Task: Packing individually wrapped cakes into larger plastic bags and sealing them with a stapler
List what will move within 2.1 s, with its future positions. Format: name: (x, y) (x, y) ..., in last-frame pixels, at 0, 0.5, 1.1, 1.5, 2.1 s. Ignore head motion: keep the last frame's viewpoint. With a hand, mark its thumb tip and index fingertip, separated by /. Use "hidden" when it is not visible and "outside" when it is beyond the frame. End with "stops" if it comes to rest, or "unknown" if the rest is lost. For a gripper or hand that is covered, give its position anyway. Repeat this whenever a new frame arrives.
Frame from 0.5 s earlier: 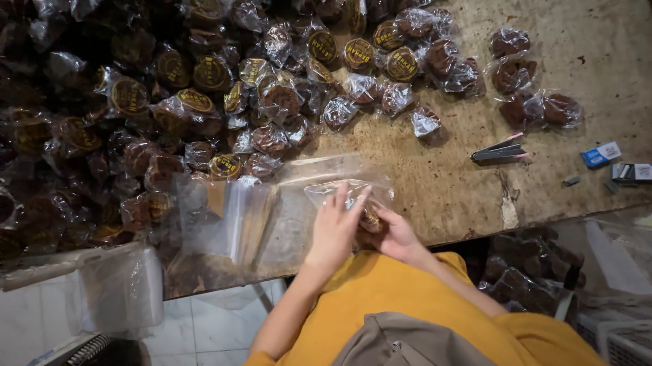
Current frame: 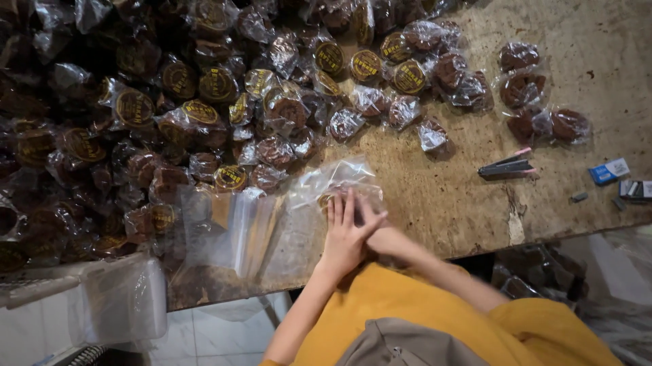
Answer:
wrapped brown cake: (344, 201) (327, 194) (326, 188) (331, 195) (329, 192)
wrapped cake with yellow label: (365, 66) (352, 67) (372, 126) (400, 243) (372, 193)
wrapped brown cake: (370, 101) (370, 101) (387, 138) (403, 260) (362, 228)
left hand: (375, 230)/(386, 214) (358, 225)/(340, 200) (356, 215)/(349, 186) (367, 216)/(375, 194) (361, 197)/(362, 170)
right hand: (340, 228)/(338, 233) (359, 81)/(340, 38) (354, 146)/(360, 110) (403, 249)/(380, 232) (362, 201)/(384, 193)

